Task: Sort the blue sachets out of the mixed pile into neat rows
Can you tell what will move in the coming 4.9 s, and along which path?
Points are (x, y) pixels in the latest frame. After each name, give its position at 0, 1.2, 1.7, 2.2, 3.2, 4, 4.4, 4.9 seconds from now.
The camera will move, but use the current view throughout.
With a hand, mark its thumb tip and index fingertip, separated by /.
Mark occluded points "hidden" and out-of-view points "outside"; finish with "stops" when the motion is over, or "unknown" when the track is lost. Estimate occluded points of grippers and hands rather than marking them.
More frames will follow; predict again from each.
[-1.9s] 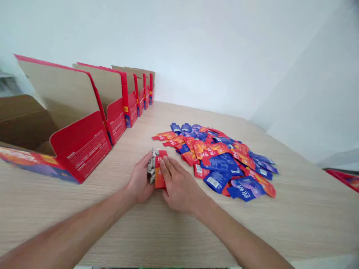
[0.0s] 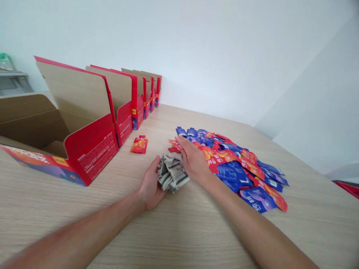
grey striped cloth: (172, 173) (164, 173) (174, 174) (172, 176) (166, 180) (163, 173) (163, 167) (176, 174)
red-orange sachet: (174, 143) (166, 169) (174, 134) (154, 141) stops
red-orange sachet: (176, 149) (176, 149) hidden hidden (165, 163) (170, 167) (163, 172) (151, 162)
right hand: (178, 148)/(172, 139) (160, 187)/(168, 173) (178, 146)/(173, 143) (158, 145)/(159, 147) (168, 174)/(167, 159) (169, 168)/(169, 154) (170, 192)/(164, 167) unknown

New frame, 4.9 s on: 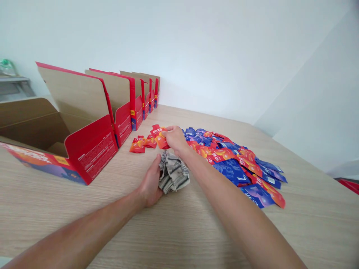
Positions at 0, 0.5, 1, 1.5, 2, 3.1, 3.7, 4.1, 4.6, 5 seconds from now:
grey striped cloth: (173, 173) (168, 177) (179, 169) (174, 168) (162, 168) (165, 171) (168, 171) (174, 170) (172, 168) (167, 163)
red-orange sachet: (149, 162) (138, 154) (127, 147) stops
red-orange sachet: hidden hidden (194, 146) (203, 140) (168, 162) (173, 159) (145, 136) stops
red-orange sachet: hidden hidden hidden hidden (187, 149) (187, 149) (187, 149) (179, 149) (181, 143) (161, 169)
left hand: (162, 156)/(177, 156) (162, 156)/(175, 156) (180, 169)/(179, 160) (174, 167)/(173, 159) (168, 167)/(169, 160) (158, 156)/(169, 154) (161, 156)/(169, 154) (164, 158)/(173, 157) (171, 168)/(172, 157) (158, 158)/(164, 156)

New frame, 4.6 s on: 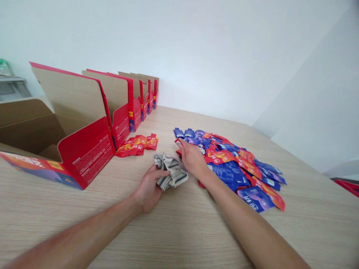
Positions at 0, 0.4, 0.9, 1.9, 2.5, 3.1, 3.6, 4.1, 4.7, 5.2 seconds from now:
grey striped cloth: (171, 171) (166, 166) (162, 176) (165, 179) (174, 171) (173, 171) (164, 177) (166, 174) (165, 175) (170, 174)
red-orange sachet: (179, 146) (160, 173) (166, 165) (129, 145) (132, 152) stops
red-orange sachet: (221, 156) (221, 156) (221, 156) (221, 156) (221, 156) (217, 140) (166, 163) (181, 164) (172, 169) (147, 137)
left hand: (170, 171)/(171, 160) (156, 161)/(162, 159) (156, 158)/(169, 158) (157, 159)/(171, 156) (166, 162)/(174, 160) (173, 171)/(173, 162) (169, 174)/(169, 163) (163, 160)/(174, 158) (160, 160)/(172, 160) (161, 162)/(171, 159)
right hand: (178, 147)/(176, 144) (165, 178)/(158, 165) (166, 164)/(165, 158) (133, 142)/(133, 141) (184, 143)/(179, 137) (222, 146)/(215, 136) (170, 170)/(164, 163) (184, 163)/(181, 146) (177, 177)/(172, 177) (149, 135)/(150, 131)

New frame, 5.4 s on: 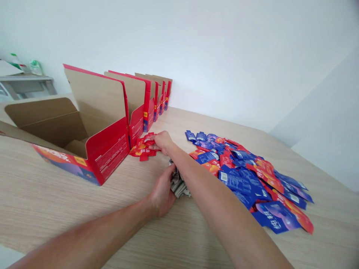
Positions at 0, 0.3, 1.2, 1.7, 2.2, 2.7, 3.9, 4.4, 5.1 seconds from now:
grey striped cloth: (179, 184) (184, 180) (188, 178) (177, 179) (181, 177) (174, 183) (186, 178) (190, 179) (191, 181)
blue sachet: (240, 181) (240, 181) (230, 171) (182, 169) (197, 168) (179, 174) (140, 145) stops
blue sachet: (255, 203) (255, 203) (255, 203) (255, 203) (255, 203) (255, 203) (255, 203) (244, 200) (244, 183)
left hand: (176, 165)/(187, 164) (177, 165)/(186, 164) (181, 168)/(190, 166) (175, 164)/(184, 162) (174, 161)/(191, 161) (172, 162)/(187, 165) (175, 163)/(185, 160) (181, 165)/(191, 163) (184, 167)/(193, 162)
right hand: (150, 139)/(149, 137) (160, 143)/(160, 140) (238, 175)/(224, 167) (176, 180)/(180, 162) (194, 162)/(191, 160) (174, 187)/(180, 169) (164, 144)/(164, 145) (244, 210)/(237, 179) (256, 192)/(236, 175)

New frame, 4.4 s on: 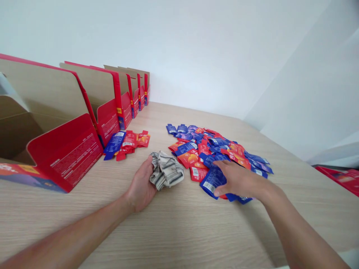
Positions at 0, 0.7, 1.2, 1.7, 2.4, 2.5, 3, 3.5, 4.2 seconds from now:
grey striped cloth: (165, 170) (165, 173) (155, 171) (158, 174) (153, 176) (154, 177) (165, 173) stops
blue sachet: (214, 182) (210, 166) (162, 160) (168, 172) (162, 172) (161, 174) (140, 131) (138, 140) (138, 140)
blue sachet: (192, 129) (192, 129) (192, 129) (192, 129) (192, 129) (192, 129) (192, 129) (184, 127) (173, 125)
right hand: (216, 190)/(211, 164) (223, 173)/(208, 160) (154, 181)/(158, 157) (175, 174)/(164, 157) (164, 191)/(158, 168) (167, 191)/(157, 171) (145, 135)/(138, 130) (155, 134)/(158, 127) (178, 131)/(177, 130)

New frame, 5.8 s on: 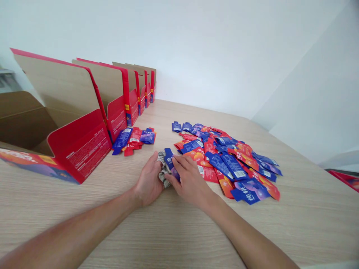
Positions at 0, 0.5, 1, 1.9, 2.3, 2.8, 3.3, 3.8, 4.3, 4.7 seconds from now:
grey striped cloth: (164, 170) (171, 170) (170, 173) (177, 168) (176, 169) (168, 177) (169, 173) (167, 172) (176, 169) (171, 174)
blue sachet: (171, 164) (180, 158) (147, 133) (146, 135) (146, 135) (146, 135) (146, 135) (146, 135) (146, 135) hidden
blue sachet: (177, 127) (177, 127) (177, 127) (173, 128) (176, 134) (170, 160) (177, 161) (175, 167) (159, 131) (138, 131)
right hand: (166, 174)/(169, 160) (184, 154)/(177, 155) (146, 130)/(149, 130) (170, 133)/(172, 134) (183, 142)/(182, 140) (170, 174)/(170, 161) (188, 160)/(181, 152) (173, 182)/(172, 171) (165, 133)/(161, 127) (147, 134)/(144, 134)

